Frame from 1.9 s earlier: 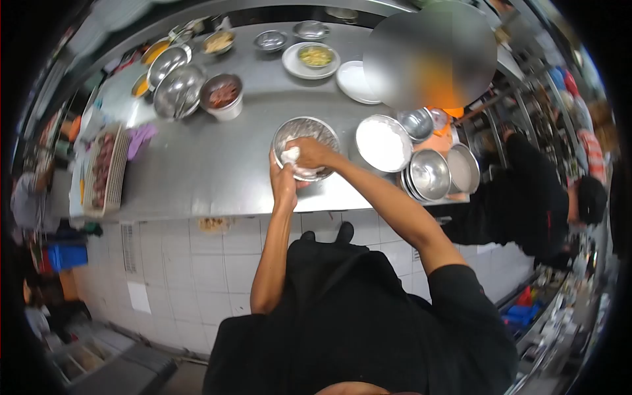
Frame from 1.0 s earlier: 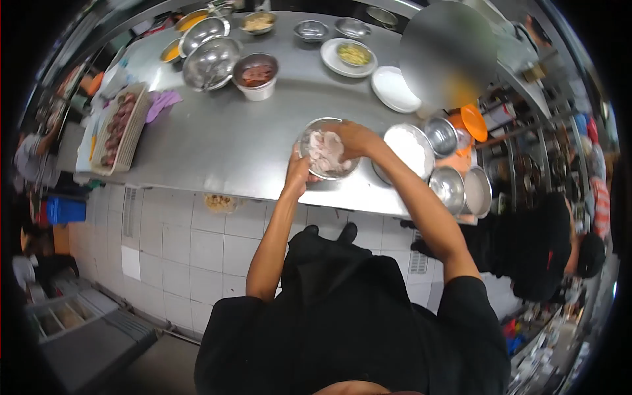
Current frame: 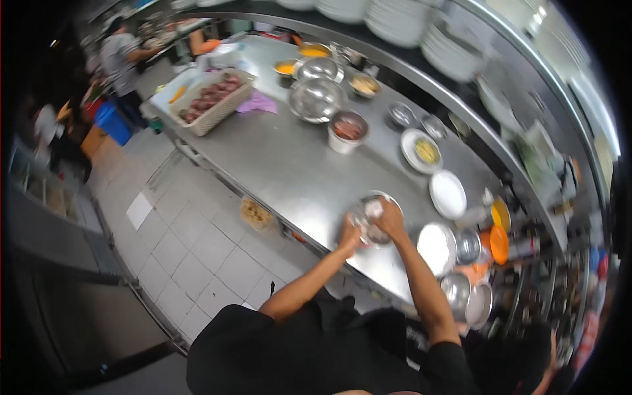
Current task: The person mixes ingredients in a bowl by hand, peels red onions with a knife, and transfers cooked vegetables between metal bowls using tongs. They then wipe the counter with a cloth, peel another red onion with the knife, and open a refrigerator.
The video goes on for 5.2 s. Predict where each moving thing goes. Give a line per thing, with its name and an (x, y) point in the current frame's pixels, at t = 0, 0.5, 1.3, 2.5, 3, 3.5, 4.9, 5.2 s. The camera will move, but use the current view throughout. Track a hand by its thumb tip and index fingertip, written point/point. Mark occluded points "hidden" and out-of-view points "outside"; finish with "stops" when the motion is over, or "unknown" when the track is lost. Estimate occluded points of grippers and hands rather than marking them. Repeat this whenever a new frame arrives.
steel bowl of pale meat pieces: (376, 217) (384, 221) (377, 212) (383, 216) (385, 214) (384, 197) (387, 180) (375, 136)
left hand: (363, 223)/(350, 209) (368, 227)/(370, 206) (364, 220)/(359, 201) (369, 223)/(363, 204) (363, 214)/(366, 194) (369, 201)/(366, 181) (382, 183)/(370, 173) (382, 146)/(367, 145)
right hand: (370, 216)/(379, 199) (381, 228)/(374, 210) (377, 216)/(377, 191) (381, 220)/(383, 201) (375, 224)/(368, 209) (393, 202)/(384, 175) (444, 193)/(441, 192) (516, 297)/(505, 299)

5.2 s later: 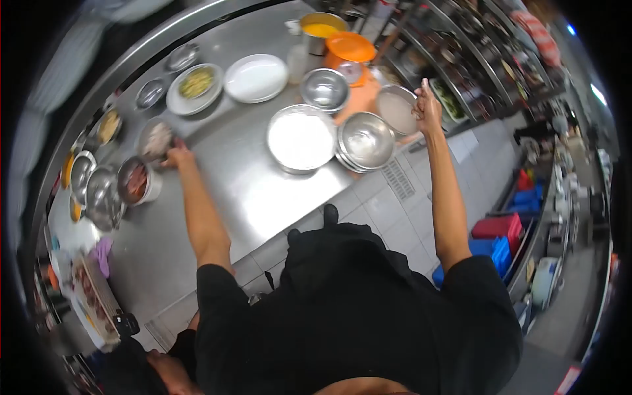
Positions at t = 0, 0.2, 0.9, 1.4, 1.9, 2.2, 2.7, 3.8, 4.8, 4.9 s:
steel bowl of pale meat pieces: (156, 140) (128, 135) stops
small empty steel bowl: (151, 94) (151, 94) (151, 94) (151, 94) (151, 94) (147, 97) hidden (213, 127) stops
left hand: (165, 143)/(160, 157) (194, 136)/(186, 140) (336, 245)/(324, 246) (286, 150)/(275, 145) (156, 110)/(149, 117) (153, 102)/(147, 109) (199, 53)/(191, 49) (261, 92)/(241, 89) (230, 90)/(208, 100) (231, 86)/(211, 94)
right hand: (426, 77)/(417, 89) (398, 100)/(401, 103) (379, 117)/(378, 116) (381, 105)/(380, 106) (401, 106)/(400, 106) (403, 110)/(401, 109) stops

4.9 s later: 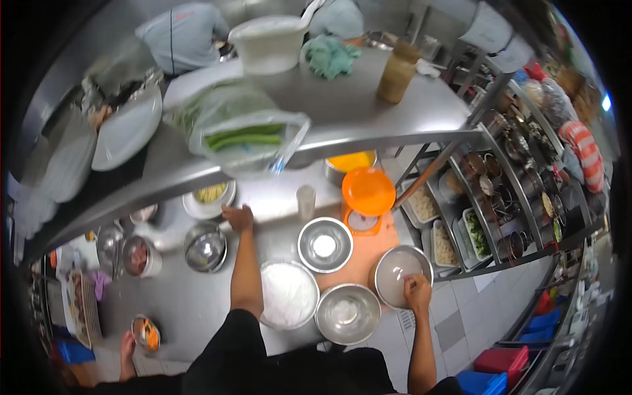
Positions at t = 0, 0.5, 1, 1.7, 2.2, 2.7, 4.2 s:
small empty steel bowl: (204, 248) (204, 248) (206, 245) (225, 324) (276, 387) outside hidden
shallow empty steel bowl: (204, 240) (204, 240) (210, 241) (228, 317) (271, 379) outside hidden
shiny empty steel bowl: hidden (281, 175) (277, 194) (277, 194) (229, 274) hidden hidden
left hand: (243, 202)/(222, 203) (268, 185)/(259, 168) (193, 243)/(175, 255) (223, 341)/(218, 336) outside outside outside
right hand: (409, 278)/(407, 277) (407, 280)/(406, 277) (391, 267)/(397, 269) (270, 220)/(275, 210) (255, 292)/(252, 289) outside unknown

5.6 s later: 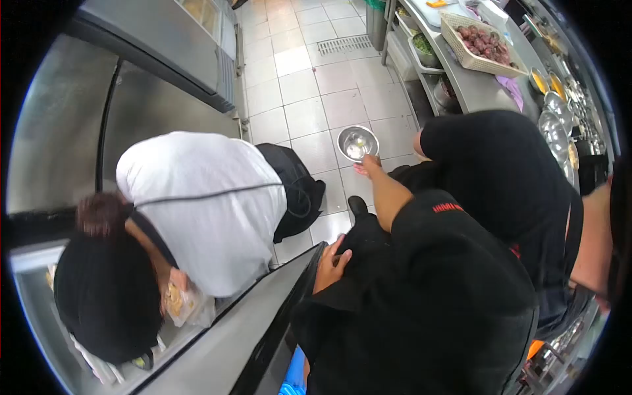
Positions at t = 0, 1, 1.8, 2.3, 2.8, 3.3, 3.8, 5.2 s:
left hand: (349, 251)/(340, 234) (304, 74)/(299, 72) outside outside outside unknown
right hand: (361, 155)/(359, 157) (491, 160)/(495, 160) unknown

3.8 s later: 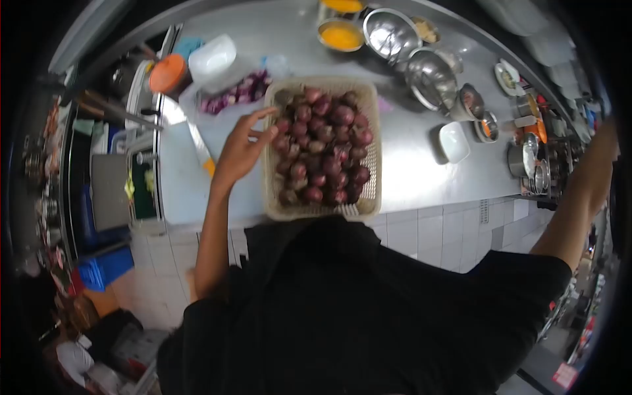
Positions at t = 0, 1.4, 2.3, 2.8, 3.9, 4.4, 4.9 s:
large knife with orange handle: (201, 150) (203, 154) (98, 201) (95, 196) (85, 188) stops
red onion: hidden (133, 222) (113, 211) (111, 205) (107, 193) (102, 194) (98, 196)
left hand: (275, 128)/(273, 108) (126, 215)/(130, 209) (105, 210)/(110, 200) (103, 204)/(111, 197) (97, 188)/(105, 184) (95, 187)/(98, 187) (91, 188)/(95, 188)

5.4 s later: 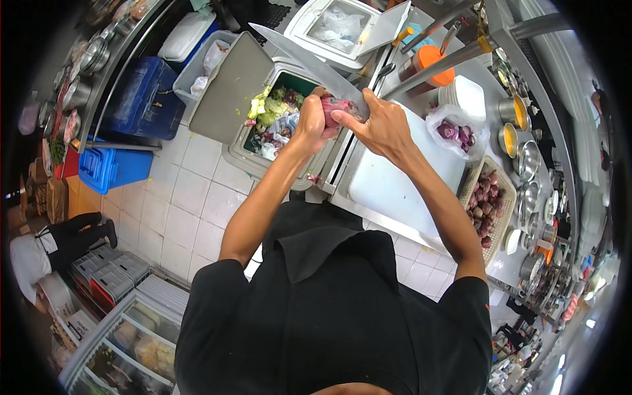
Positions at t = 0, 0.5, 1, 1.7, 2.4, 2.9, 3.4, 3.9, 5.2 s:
large knife with orange handle: (324, 75) (303, 82) (285, 74) (279, 115) (291, 80) (271, 96) (280, 88) (269, 87) (268, 104)
red onion: (334, 111) (325, 113) (300, 108) (278, 99) (248, 126) (267, 119) (281, 112) (281, 113) (283, 118)
left hand: (324, 91)/(341, 92) (318, 85)/(333, 98) (286, 85)/(297, 98) (245, 93)/(282, 91) (231, 114)/(250, 116) (244, 111)/(264, 110) (266, 96)/(287, 103) (267, 87)/(288, 99) (262, 104)/(283, 109)
right hand: (333, 117)/(366, 101) (328, 123)/(355, 112) (305, 113)/(339, 98) (304, 138)/(333, 120) (289, 106)/(322, 95) (268, 136)/(312, 112) (282, 122)/(324, 106) (281, 120)/(316, 103) (285, 121)/(316, 113)

